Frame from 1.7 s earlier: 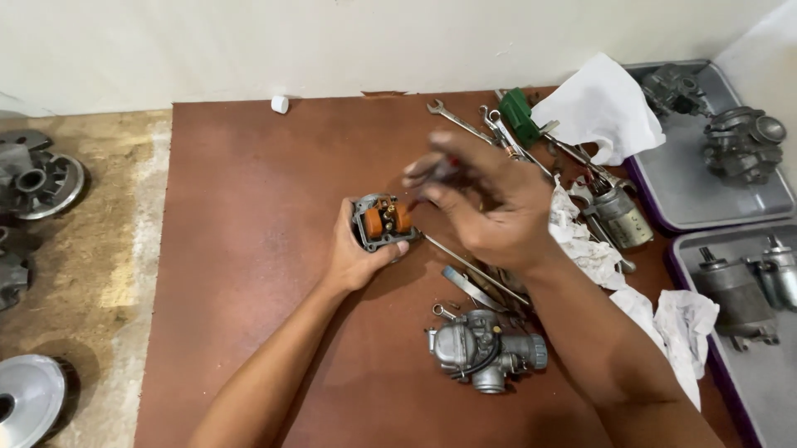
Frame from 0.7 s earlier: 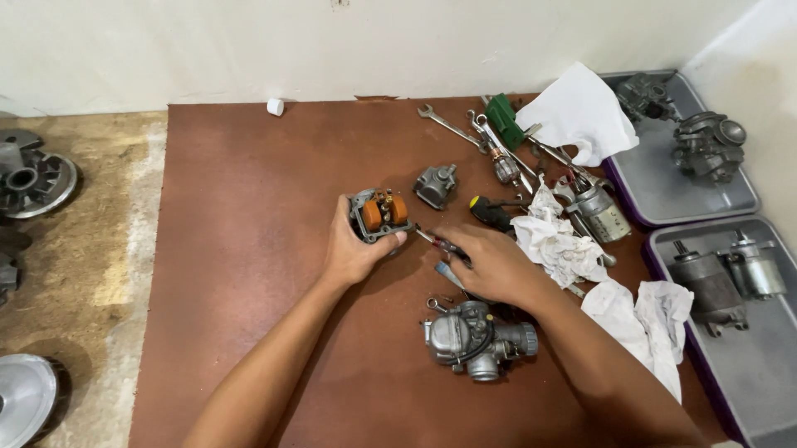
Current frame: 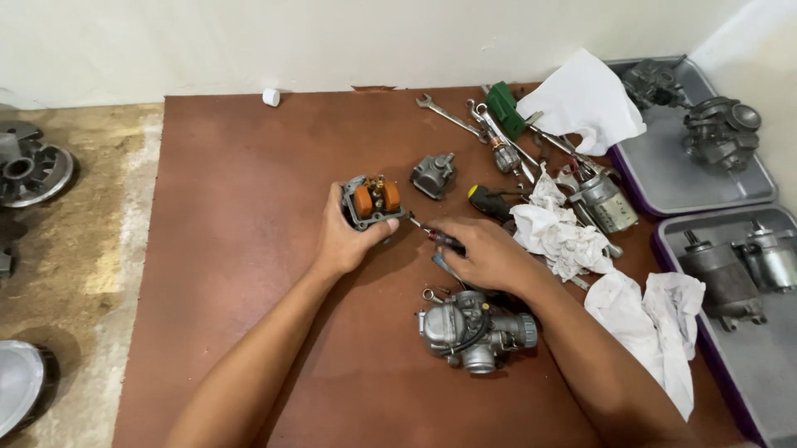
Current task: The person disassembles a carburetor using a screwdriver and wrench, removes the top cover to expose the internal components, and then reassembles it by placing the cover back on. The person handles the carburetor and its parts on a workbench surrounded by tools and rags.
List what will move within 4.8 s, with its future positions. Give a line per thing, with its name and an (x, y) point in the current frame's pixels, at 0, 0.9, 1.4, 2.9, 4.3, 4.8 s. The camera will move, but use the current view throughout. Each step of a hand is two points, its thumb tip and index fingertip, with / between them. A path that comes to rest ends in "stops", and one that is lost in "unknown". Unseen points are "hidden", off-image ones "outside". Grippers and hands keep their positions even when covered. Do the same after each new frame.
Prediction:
open carburetor with orange floats: (372, 203) (381, 221) (385, 228) (389, 235) (387, 230) (381, 222)
small thin red screwdriver: (445, 240) (462, 240) (467, 247) stops
left hand: (400, 223)/(364, 192) (405, 249)/(375, 202) (407, 262)/(381, 208) (406, 271)/(387, 215) (406, 263)/(383, 210) (399, 258)/(376, 205)
right hand: (445, 252)/(429, 227) (451, 245)/(446, 228) (457, 246)/(454, 227) (431, 258)/(431, 219) (431, 266)/(431, 225) (449, 259)/(443, 225)

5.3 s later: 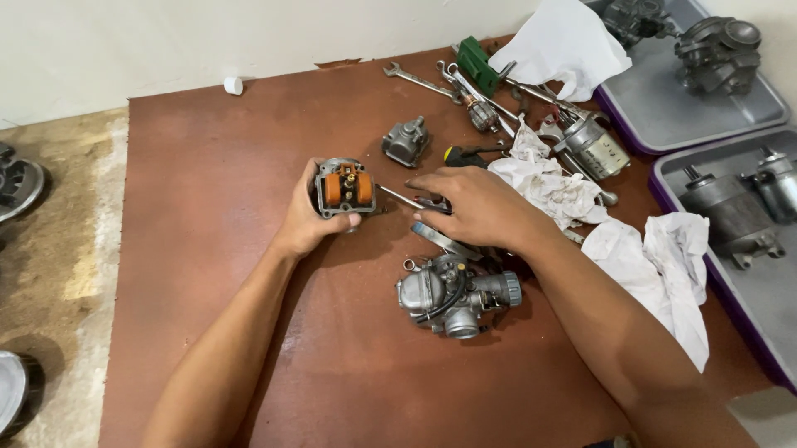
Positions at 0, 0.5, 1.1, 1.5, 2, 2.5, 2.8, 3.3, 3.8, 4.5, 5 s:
assembled silver carburetor with black hose: (455, 295) (455, 295) (455, 295) (455, 295) (455, 295) (455, 295) (455, 295) (455, 295) (455, 295) (454, 296) (546, 203)
flat metal scraper blade: (443, 241) (428, 229) (428, 196) (393, 190) (390, 198) (382, 202) (371, 212) (402, 201) (417, 236) (419, 228) (419, 228)
left hand: (366, 225)/(343, 172) (357, 219)/(343, 168) (352, 218)/(343, 167) (348, 217)/(343, 170) (348, 217)/(347, 174) (347, 219)/(344, 179) (344, 217)/(343, 181) (346, 220)/(343, 179) (345, 219)/(342, 180) (343, 212)/(347, 168) (342, 212)/(348, 164)
right hand: (421, 217)/(412, 185) (428, 240)/(435, 227) (410, 200)/(410, 192) (384, 188)/(376, 188) (379, 197)/(372, 192) (373, 214)/(367, 207) (371, 218)/(365, 210) (395, 210)/(395, 201) (400, 228)/(399, 218) (471, 334)/(428, 262) (525, 240)/(546, 158)

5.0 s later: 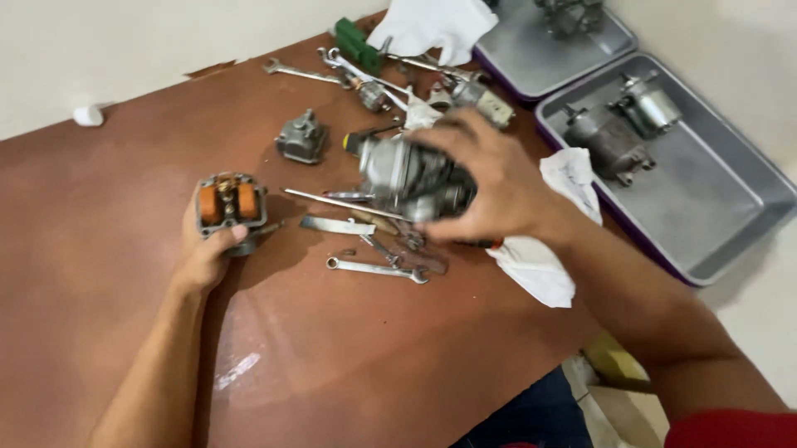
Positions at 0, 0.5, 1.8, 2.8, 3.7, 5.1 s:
open carburetor with orange floats: (229, 207) (226, 206) (231, 210) (245, 211) (252, 240) (255, 244)
assembled silver carburetor with black hose: (421, 178) (535, 3) (519, 38) (496, 55) stops
left hand: (238, 235)/(233, 182) (233, 234)/(235, 186) (241, 238)/(233, 187) (258, 235)/(240, 177) (220, 231)/(252, 189) (205, 230)/(249, 187)
right hand: (424, 216)/(414, 132) (521, 43)/outside (543, 54)/(532, 4) (264, 247)/(258, 185) (274, 263)/(249, 206) (285, 255)/(260, 211)

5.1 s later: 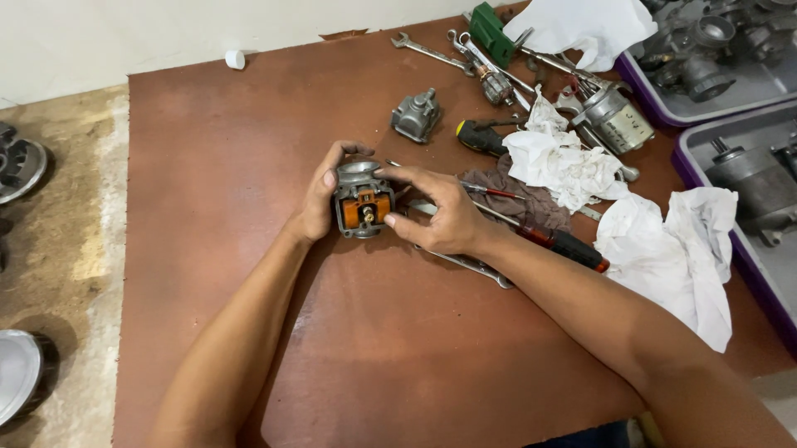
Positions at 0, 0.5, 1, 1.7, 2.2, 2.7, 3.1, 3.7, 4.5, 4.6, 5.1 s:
open carburetor with orange floats: (364, 203) (364, 202) (362, 206) (361, 205) (362, 206) (361, 204) (361, 204) (376, 210) (370, 211) (370, 211) (351, 192)
left hand: (327, 178)/(366, 150) (330, 176)/(367, 150) (328, 174)/(363, 151) (328, 174)/(361, 153) (331, 174)/(365, 154) (328, 173)/(361, 152) (331, 173)/(363, 150) (356, 167)/(360, 183) (354, 180)/(370, 186) (355, 174)/(364, 188) (321, 144)/(329, 157)
right hand: (390, 220)/(380, 173) (385, 233)/(379, 175) (384, 244)/(375, 177) (385, 236)/(375, 178) (385, 231)/(377, 179) (388, 229)/(377, 177) (394, 229)/(378, 177) (428, 160)/(422, 140) (429, 213)/(427, 201) (431, 205)/(424, 195) (411, 215)/(408, 201)

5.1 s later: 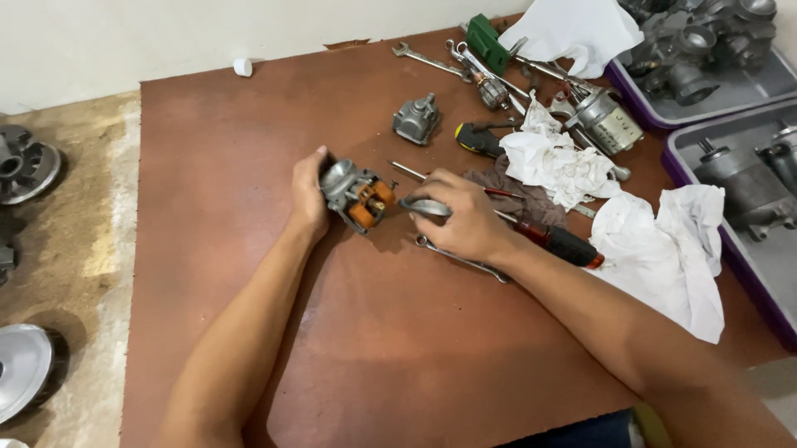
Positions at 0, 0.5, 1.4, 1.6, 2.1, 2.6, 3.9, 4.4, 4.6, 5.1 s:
open carburetor with orange floats: (355, 195) (347, 187) (362, 183) (368, 189) (382, 227) (386, 239) (400, 252) stops
flat metal scraper blade: (427, 207) (411, 204) (446, 207) (462, 222) (470, 273) (472, 274) (474, 245) (471, 247) stops
left hand: (327, 149)/(334, 161) (297, 151)/(326, 160) (314, 163)/(354, 158) (323, 177)/(352, 163) (413, 281)/(385, 213) (413, 283)/(385, 228) (418, 297)/(396, 237) stops
right hand: (414, 217)/(411, 202) (396, 200)/(390, 194) (402, 201)/(405, 175) (411, 209)/(414, 183) (425, 254)/(427, 232) (440, 260)/(434, 248) (453, 250)/(444, 242) (456, 254)/(440, 245) (450, 256)/(439, 248) (449, 254)/(445, 247)

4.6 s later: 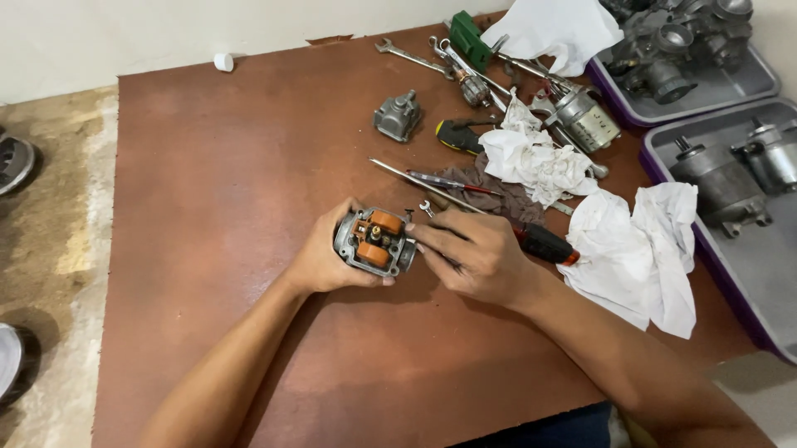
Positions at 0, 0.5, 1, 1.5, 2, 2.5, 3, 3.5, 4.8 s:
flat metal scraper blade: (432, 233) (441, 239) (443, 233) (443, 229) (443, 230) (445, 240) (431, 246) (424, 270) (431, 255)
right hand: (422, 243)/(412, 235) (424, 243)/(420, 236) (428, 240)/(418, 233) (432, 239)/(419, 229) (434, 239)/(419, 228) (435, 242)/(420, 229) (417, 258)/(402, 247) (409, 276)/(403, 267) (421, 260)/(414, 249)

